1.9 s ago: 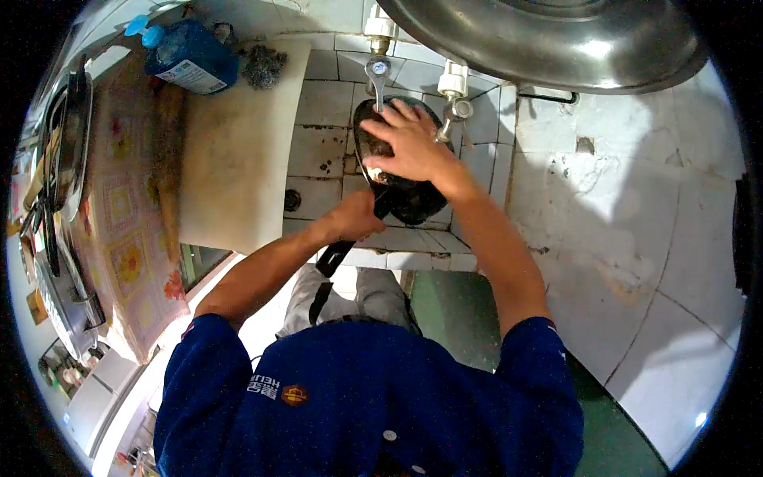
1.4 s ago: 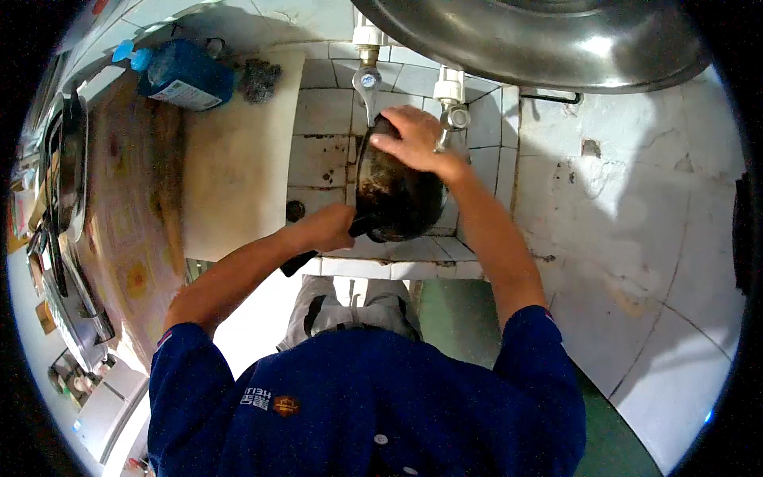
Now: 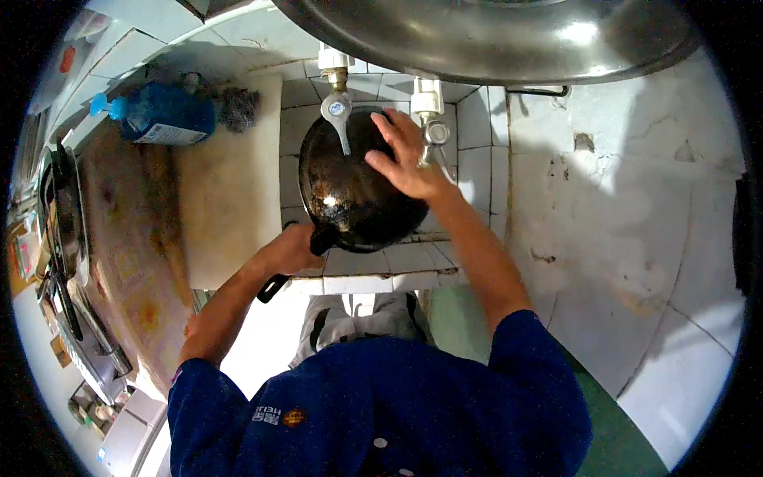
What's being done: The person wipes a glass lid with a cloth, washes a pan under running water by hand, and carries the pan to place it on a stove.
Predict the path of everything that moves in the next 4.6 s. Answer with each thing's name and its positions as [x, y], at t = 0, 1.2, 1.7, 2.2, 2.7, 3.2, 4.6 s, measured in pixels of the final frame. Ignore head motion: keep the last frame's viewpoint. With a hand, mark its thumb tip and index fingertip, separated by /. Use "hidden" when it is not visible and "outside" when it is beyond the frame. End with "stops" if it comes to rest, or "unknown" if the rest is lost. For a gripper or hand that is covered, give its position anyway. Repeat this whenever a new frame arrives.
steel wok with dark handle: [361, 181] [385, 181] [382, 183] [385, 181] [368, 206] [397, 220] [369, 183]
left hand: [321, 262]/[316, 247] [330, 262]/[328, 255] [341, 268]/[334, 259] [339, 264]/[351, 259] [315, 285]/[333, 285] [324, 297]/[349, 297] [326, 270]/[337, 259]
right hand: [372, 155]/[380, 116] [460, 157]/[445, 151] [426, 124]/[427, 121] [439, 183]/[445, 172] [463, 153]/[477, 154] [462, 158]/[474, 161] [396, 134]/[394, 138]

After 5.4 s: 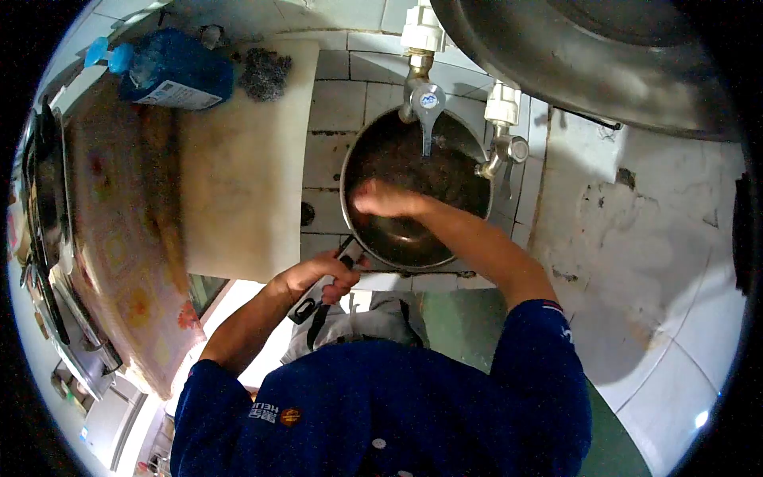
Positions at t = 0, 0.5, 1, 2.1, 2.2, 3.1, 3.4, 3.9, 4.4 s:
steel wok with dark handle: [416, 186] [416, 186] [411, 187] [395, 173] [402, 184] [498, 277] [543, 284] [590, 292] [618, 325]
left hand: [351, 277]/[364, 269] [349, 278]/[364, 272] [341, 276]/[358, 271] [325, 271]/[340, 259] [324, 271]/[341, 263] [381, 249]/[390, 216] [434, 238]/[444, 216] [485, 257]/[479, 232] [489, 272]/[482, 243]
right hand: [357, 209]/[361, 210] [338, 181]/[346, 195] [377, 162]/[374, 157] [450, 141]/[449, 117] [465, 143]/[470, 119] [575, 305]/[594, 270] [613, 332]/[640, 297] [652, 392]/[687, 349] unknown

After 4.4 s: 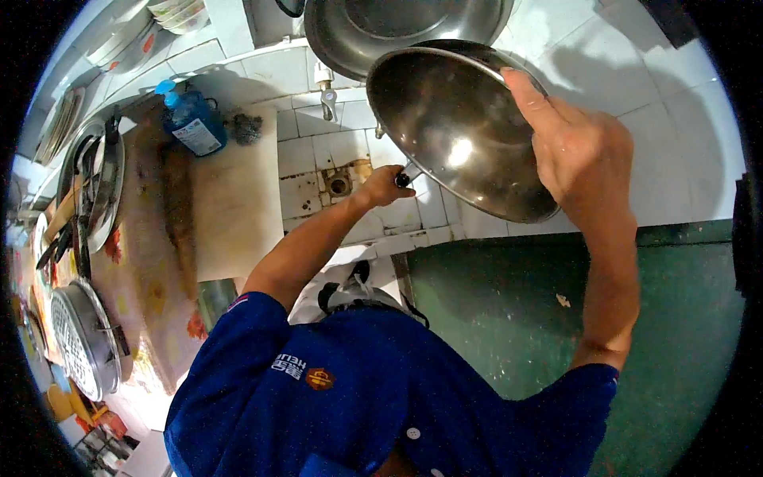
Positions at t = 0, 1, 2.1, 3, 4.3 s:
steel wok with dark handle: [465, 129] [390, 78] [318, 84] [319, 97] [301, 98]
left hand: [412, 196]/[402, 183] [370, 180]/[360, 172] [350, 184]/[341, 176] [341, 186]/[329, 182] [334, 184]/[323, 178]
right hand: [550, 126]/[509, 73] [525, 60]/outside [409, 43]/[265, 31] [410, 82]/[257, 107] [346, 86]/[217, 108]

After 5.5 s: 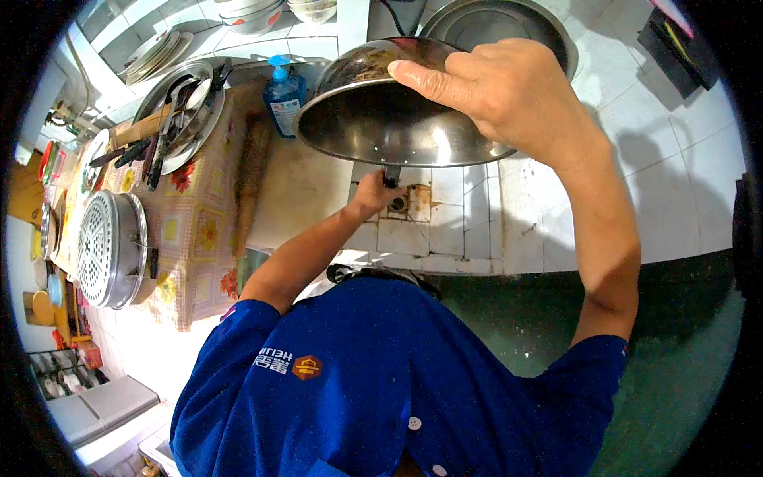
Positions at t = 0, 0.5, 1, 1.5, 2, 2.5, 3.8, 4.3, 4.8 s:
steel wok with dark handle: [403, 105] [398, 103] [385, 110] [401, 69] [419, 25] [397, 24] [422, 113] [402, 132] [438, 110]
left hand: [403, 190]/[394, 180] [399, 191]/[391, 186] [403, 176]/[399, 159] [393, 158]/[392, 153] [433, 147]/[427, 135] [423, 135]/[422, 140] [387, 174]/[392, 164] [401, 195]/[401, 176] [411, 210]/[406, 218]
right hand: [455, 91]/[409, 75] [455, 95]/[402, 74] [458, 109]/[401, 86] [409, 189]/[417, 165] [376, 182]/[380, 174] [380, 204]/[381, 200] [402, 211]/[414, 189] [445, 221]/[452, 202] [381, 261]/[378, 232]

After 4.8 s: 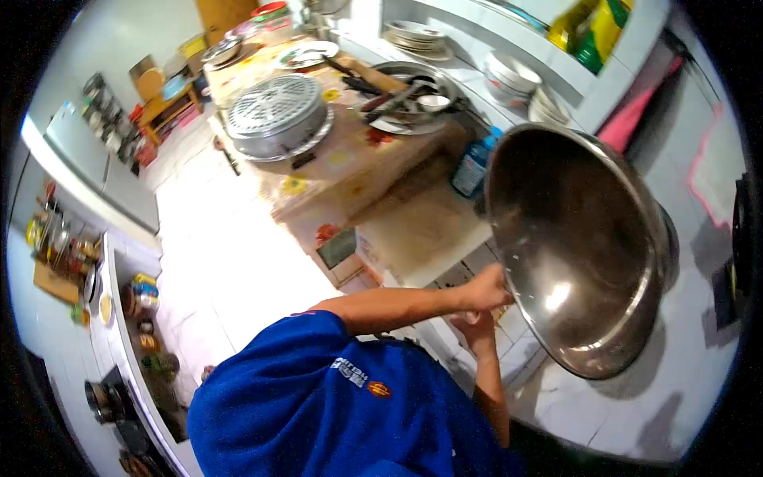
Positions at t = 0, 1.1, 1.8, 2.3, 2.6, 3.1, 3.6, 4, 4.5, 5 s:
steel wok with dark handle: [575, 250] [453, 220] [139, 260] [96, 362] [108, 392] [124, 426] [131, 438] [122, 457] [121, 470] [123, 473]
left hand: [510, 298]/[503, 301] [412, 307]/[409, 295] [181, 346]/[172, 333] [153, 423]/[154, 424] outside outside outside outside stops
right hand: [454, 318]/[468, 298] [475, 308]/[484, 288] [228, 354]/[230, 341] [163, 390]/[160, 384] [157, 396]/[153, 392] [147, 422]/[144, 417] [139, 420]/[136, 416] [132, 437]/[130, 433] [136, 460]/[135, 458] [138, 465]/[138, 463]

